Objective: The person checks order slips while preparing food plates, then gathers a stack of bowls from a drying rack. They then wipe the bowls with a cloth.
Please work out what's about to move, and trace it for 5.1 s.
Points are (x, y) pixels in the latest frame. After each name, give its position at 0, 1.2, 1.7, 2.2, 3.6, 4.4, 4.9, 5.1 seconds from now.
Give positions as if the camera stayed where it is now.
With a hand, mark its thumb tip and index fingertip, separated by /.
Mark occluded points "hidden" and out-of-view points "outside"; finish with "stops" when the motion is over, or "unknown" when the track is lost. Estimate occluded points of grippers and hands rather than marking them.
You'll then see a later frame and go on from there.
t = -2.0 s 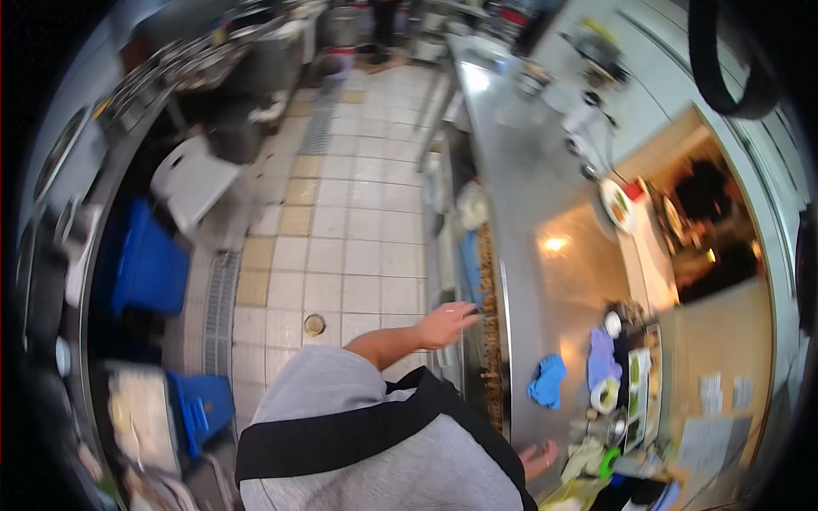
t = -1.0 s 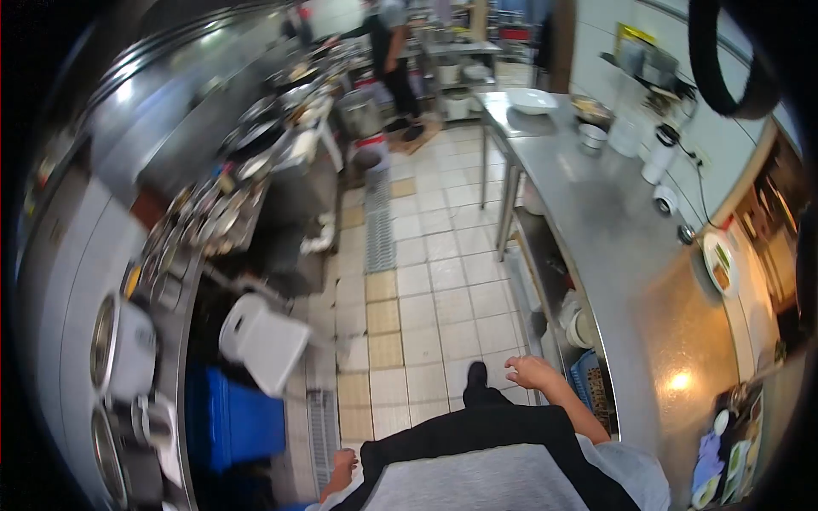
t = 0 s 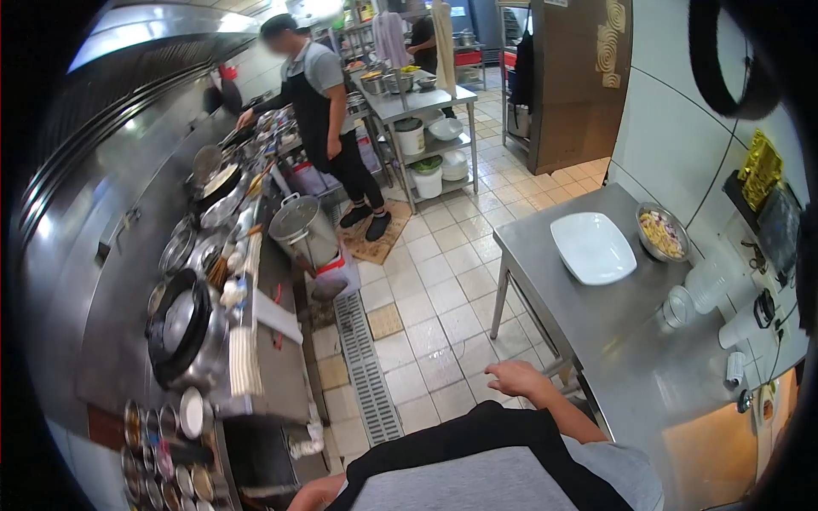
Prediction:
left hand: (335, 481)/(346, 476) (411, 152)/(415, 159) (462, 106)/(463, 108) (496, 74)/(498, 76) (476, 70)/(478, 71) (510, 60)/(515, 61) (539, 57)/(543, 58) (555, 48)/(557, 46)
right hand: (490, 387)/(489, 374) (513, 176)/(519, 178) (502, 110)/(503, 110) (518, 102)/(520, 104) (498, 33)/(503, 36) (497, 34)/(504, 39) (496, 37)/(499, 41) (492, 39)/(493, 43)

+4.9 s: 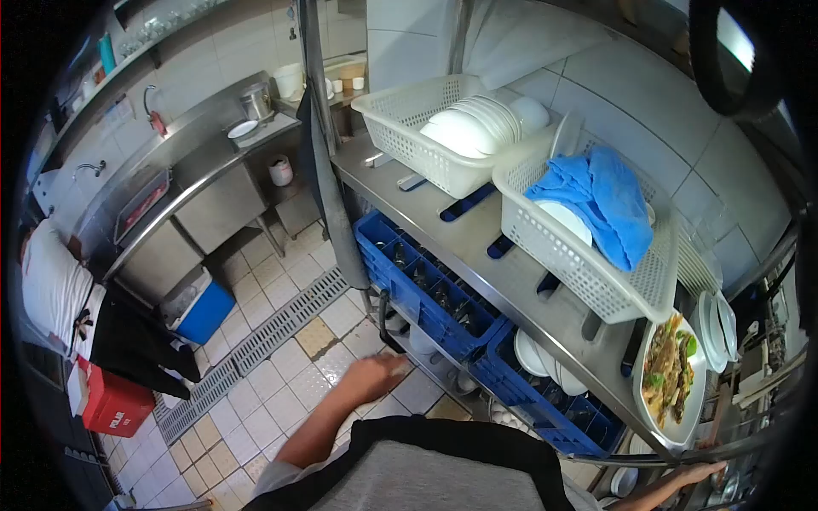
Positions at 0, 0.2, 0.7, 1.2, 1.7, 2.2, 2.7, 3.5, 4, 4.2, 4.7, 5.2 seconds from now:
stack of small white bowls: (527, 115) (527, 115) (527, 115) (523, 107) (518, 108) (481, 113) (471, 109) (459, 110) (458, 114) (458, 115) (464, 115) (475, 111)
left hand: (401, 378)/(404, 359) (378, 255)/(382, 236) (390, 128)/(391, 111) (392, 129)/(394, 115) (393, 129)/(396, 117) (394, 130)/(394, 117) (393, 131)/(395, 118) (432, 113)/(425, 122) (446, 85)/(445, 105) (450, 84)/(451, 105) (454, 79)/(452, 99) (453, 77)/(451, 89)
right hand: (723, 463)/(718, 445) (720, 466)/(718, 456) (573, 125)/(571, 107) (511, 137)/(505, 107) (505, 124)/(499, 101) (481, 113)/(470, 97) (473, 104)/(458, 83) (450, 95)/(476, 80) (451, 93)/(480, 83) (453, 93)/(482, 83) (458, 92)/(481, 83) (479, 83)/(490, 92)

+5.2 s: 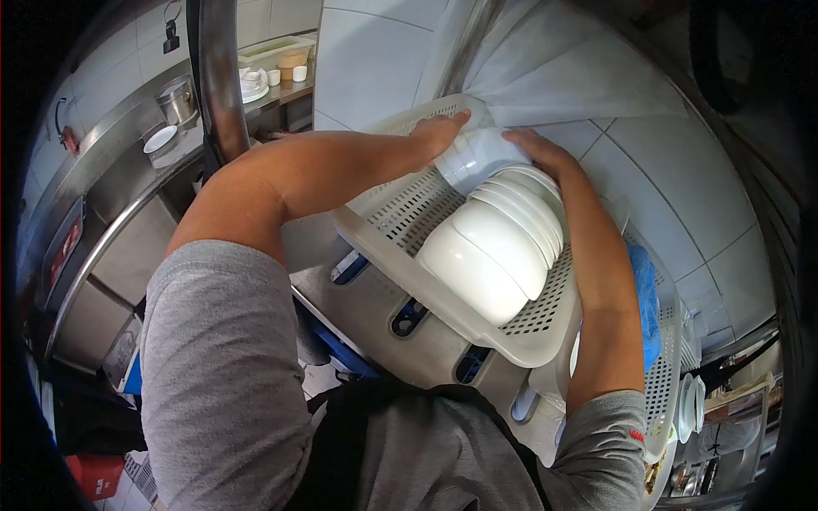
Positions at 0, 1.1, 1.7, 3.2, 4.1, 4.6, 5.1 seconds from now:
stack of small white bowls: (478, 157) (420, 196) (432, 184) (420, 109) (404, 108) stops
left hand: (466, 112)/(451, 123) (436, 193)/(468, 158) (437, 168)/(445, 156) (376, 116)/(410, 117) (362, 114)/(399, 118) (364, 116)/(404, 117) (363, 116)/(406, 116)
right hand: (504, 130)/(507, 136) (483, 153)/(471, 121) (456, 191)/(446, 160) (580, 98)/(584, 121) (577, 102)/(579, 123) (562, 115)/(566, 134) (559, 122)/(565, 139)

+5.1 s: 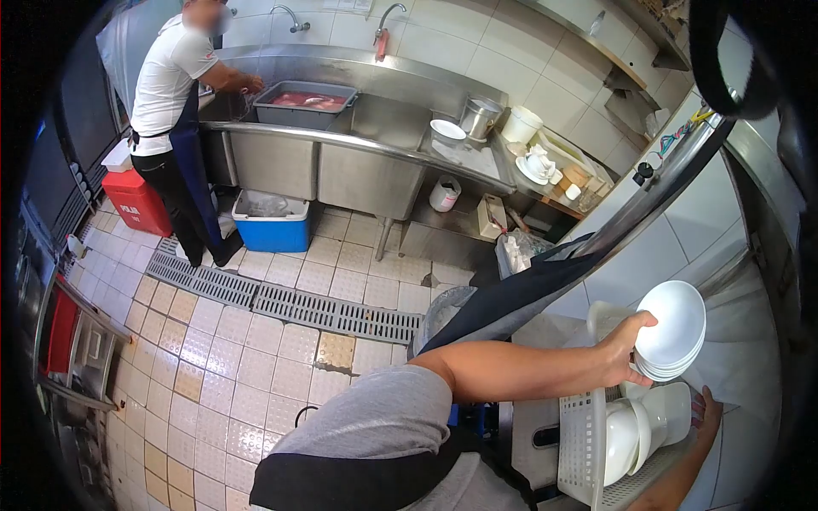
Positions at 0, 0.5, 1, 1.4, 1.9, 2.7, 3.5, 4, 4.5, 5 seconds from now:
white square dish: (671, 411) (671, 411) (656, 416) (657, 417) (652, 417) (657, 415) (661, 421) (660, 410) (675, 418) (675, 418)
right hand: (705, 388)/(697, 403) (700, 386)/(700, 397) (657, 391)/(661, 397) (660, 407)/(665, 405) (660, 408)/(664, 405) (659, 424)/(663, 413) (680, 416)/(680, 412) (658, 434)/(674, 413) (648, 442)/(660, 415) (676, 424)/(670, 414)

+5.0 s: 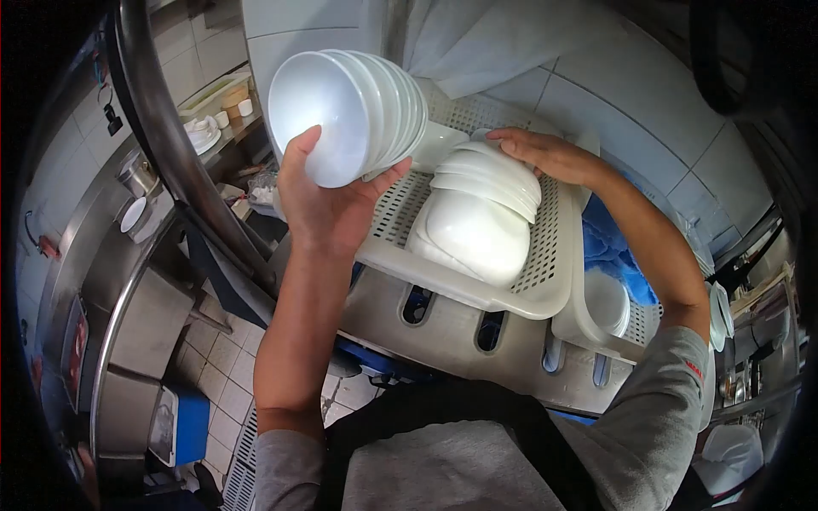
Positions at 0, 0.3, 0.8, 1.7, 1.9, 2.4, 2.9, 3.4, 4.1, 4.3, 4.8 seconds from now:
white square dish: (492, 137) (509, 146) (504, 148) (515, 139) (502, 143) (503, 143) (489, 147) (497, 149) stops
white square dish: (438, 146) (438, 146) (438, 146) (438, 146) (438, 146) (438, 146) (438, 146) (438, 146) (471, 121) (478, 129) (506, 139)
right hand: (503, 144)/(491, 137) (498, 123)/(497, 121) (509, 153)/(496, 126) (506, 104)/(499, 98) (500, 124)/(497, 117) (494, 118)/(496, 123) (501, 152)/(485, 137) (458, 117)/(467, 122) (485, 98)/(472, 82) (510, 125)/(488, 108) (534, 146)/(512, 124)

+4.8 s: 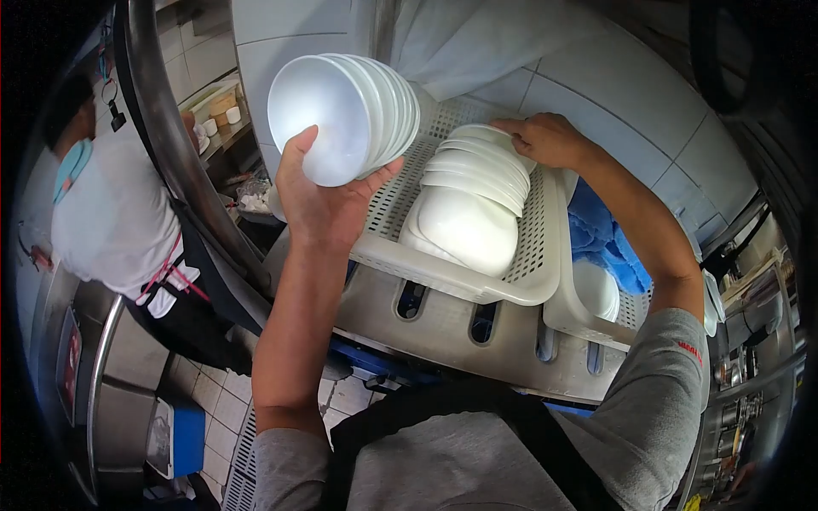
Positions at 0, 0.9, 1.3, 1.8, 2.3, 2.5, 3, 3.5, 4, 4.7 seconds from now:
stack of small white bowls: (343, 119) (333, 112) (404, 136) (628, 479) (640, 473) (660, 462) (692, 412) (680, 361) hidden hidden
white square dish: (492, 137) (549, 183) hidden hidden hidden hidden hidden hidden hidden hidden
left hand: (311, 126)/(347, 110) (301, 133)/(338, 102) (344, 165)/(407, 117) (625, 471)/(642, 475) (641, 455)/(648, 460) (666, 444)/(667, 450) (692, 403)/(692, 405) (682, 355)/(679, 352) unknown
right hand: (518, 144)/(497, 123) (562, 333)/(561, 286) (580, 495)/(594, 480) outside outside/(609, 505) (638, 503)/(637, 494) (685, 451)/(682, 447) (698, 384)/(694, 383) (694, 329)/(692, 327) (698, 294)/(698, 298)

